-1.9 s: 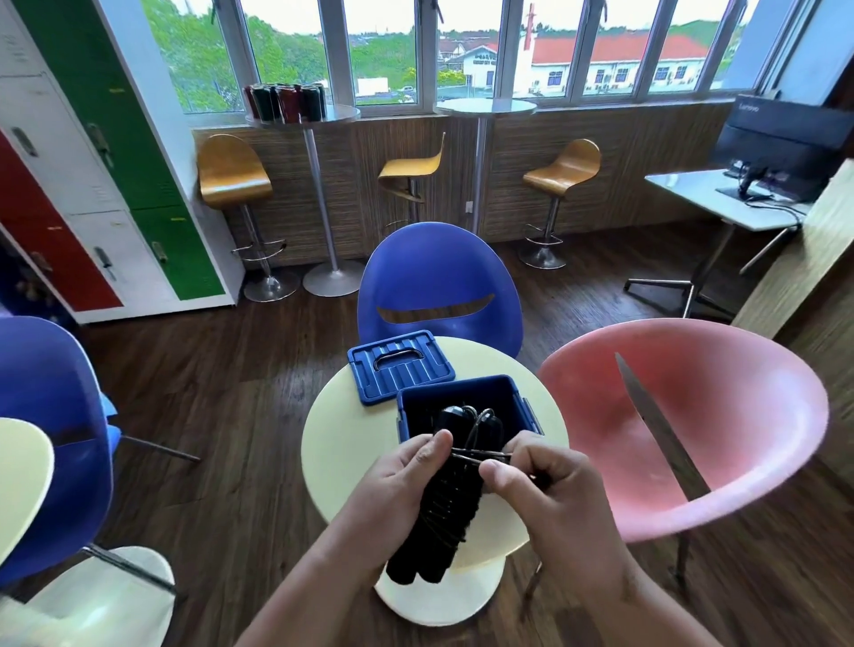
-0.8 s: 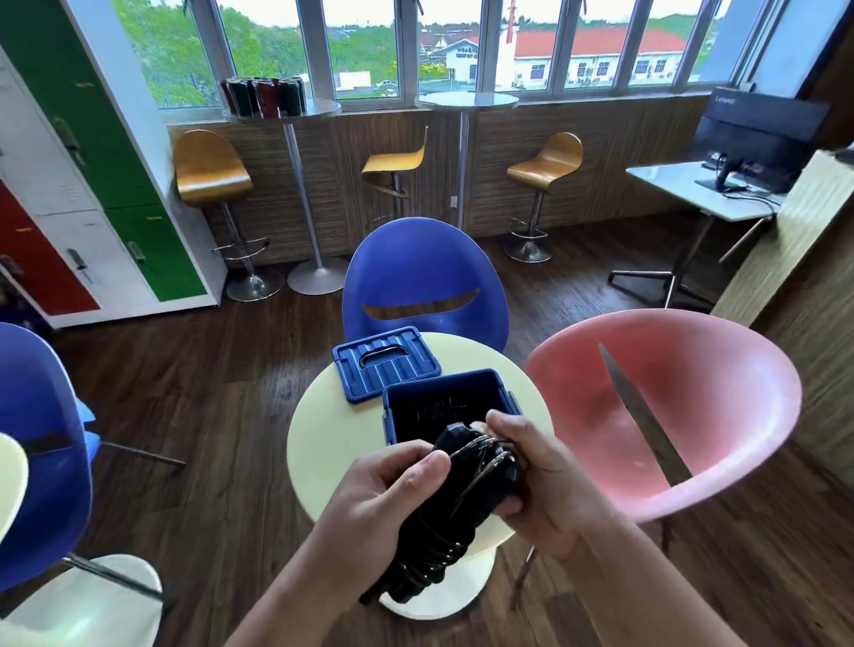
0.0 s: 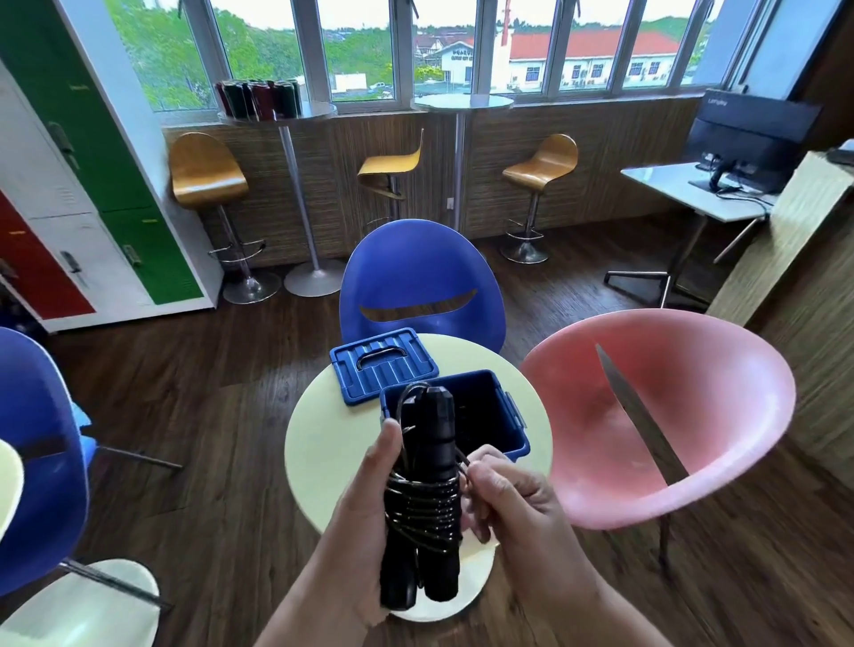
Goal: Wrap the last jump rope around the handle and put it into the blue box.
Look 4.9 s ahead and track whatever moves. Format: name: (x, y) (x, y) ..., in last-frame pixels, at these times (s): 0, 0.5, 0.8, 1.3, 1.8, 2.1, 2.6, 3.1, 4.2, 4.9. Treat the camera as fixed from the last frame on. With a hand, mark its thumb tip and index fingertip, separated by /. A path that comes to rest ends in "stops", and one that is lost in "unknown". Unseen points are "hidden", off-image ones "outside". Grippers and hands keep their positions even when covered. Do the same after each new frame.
black jump rope: (423, 496) (405, 507) (427, 509) (424, 512) (419, 494) (409, 494) (422, 505) (421, 516) (424, 524) (401, 523)
left hand: (421, 434)/(462, 475) (414, 459)/(443, 478) (427, 471)/(453, 476) (401, 463)/(438, 468) (385, 465)/(418, 465) (373, 466)/(410, 467) (412, 465)/(445, 485) (411, 457)/(441, 484) (420, 485)/(419, 484) (371, 470)/(411, 478)
right hand: (469, 474)/(473, 522) (469, 490)/(451, 470) (453, 498)/(448, 452) (445, 489)/(431, 465) (453, 500)/(438, 458) (439, 522)/(440, 476) (433, 482)/(428, 470) (431, 482)/(421, 489) (441, 485)/(411, 501) (415, 519)/(406, 498)

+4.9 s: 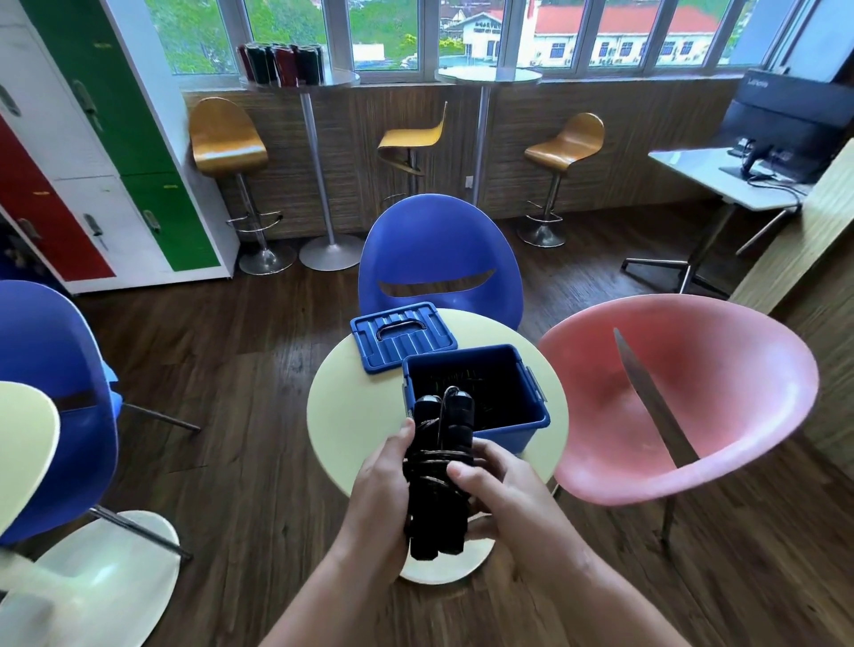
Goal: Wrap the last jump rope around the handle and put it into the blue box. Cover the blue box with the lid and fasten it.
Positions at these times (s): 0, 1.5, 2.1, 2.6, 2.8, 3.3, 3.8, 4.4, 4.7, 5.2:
black jump rope: (439, 472) (484, 404) (469, 414) (469, 421) stops
blue lid with black handle: (403, 336) (403, 336) (403, 336) (403, 336) (403, 336) (403, 336) (403, 336) (401, 335) (406, 336) (448, 318)
left hand: (409, 423)/(447, 434) (466, 403)/(469, 358) (456, 429)/(451, 401) (458, 433)/(452, 401) (469, 428)/(457, 393) (473, 358)/(461, 338) (416, 319)/(402, 312) (381, 352)/(364, 343) (374, 355)/(363, 342) (412, 351)/(397, 322)
right hand: (453, 469)/(443, 451) (501, 389)/(478, 386) (481, 397)/(479, 399) (482, 399)/(481, 395) (486, 398)/(484, 390) (483, 358)/(480, 349) (452, 325)/(456, 310) (431, 336)/(441, 333) (435, 328)/(440, 329) (500, 323)/(489, 302)

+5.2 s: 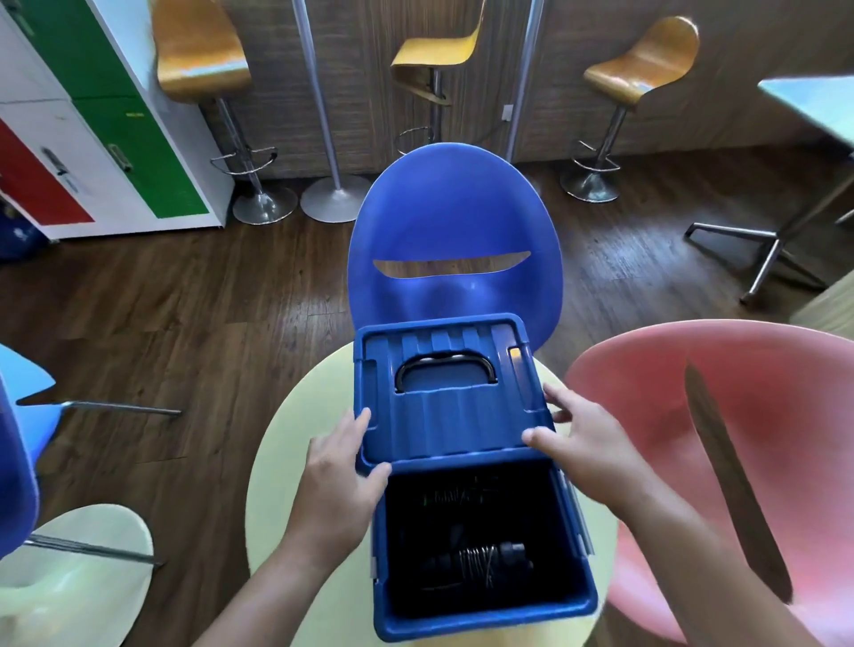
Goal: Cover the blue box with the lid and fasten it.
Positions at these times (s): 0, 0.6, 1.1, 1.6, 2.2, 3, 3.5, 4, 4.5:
blue lid with black handle: (450, 391) (485, 520) (480, 534) (478, 532) (478, 531) (481, 535) (479, 518) stops
left hand: (384, 465)/(364, 407) (414, 607)/(385, 532) (412, 629)/(382, 555) (366, 522)/(391, 540) (383, 530)/(370, 526) (553, 554)/(518, 475) (550, 555)/(525, 471) (548, 552)/(524, 469) (477, 528)/(465, 466)
right hand: (533, 439)/(518, 401) (578, 594)/(581, 532) (563, 601)/(572, 538) (412, 590)/(404, 494) (411, 588)/(404, 491) (606, 514)/(590, 507) (579, 508)/(571, 510) (547, 510)/(556, 511) (508, 533)/(516, 470)

